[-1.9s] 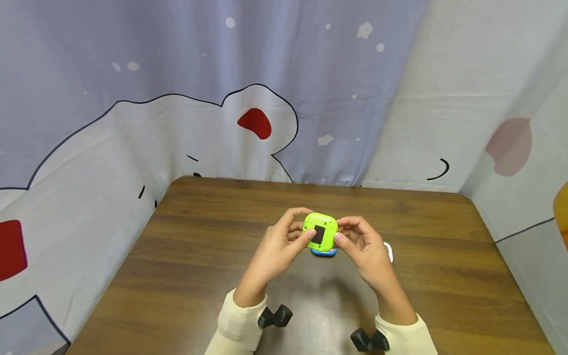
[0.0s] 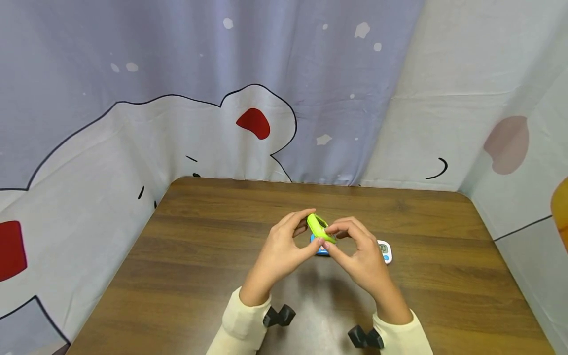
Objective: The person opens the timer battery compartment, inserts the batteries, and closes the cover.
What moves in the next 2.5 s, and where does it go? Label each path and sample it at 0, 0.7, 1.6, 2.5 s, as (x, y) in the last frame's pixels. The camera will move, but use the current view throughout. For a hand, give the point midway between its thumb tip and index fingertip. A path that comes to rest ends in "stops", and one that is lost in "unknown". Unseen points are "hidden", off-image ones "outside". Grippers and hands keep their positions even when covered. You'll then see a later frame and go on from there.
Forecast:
right hand: (321, 237) (325, 226) (322, 231) (322, 230)

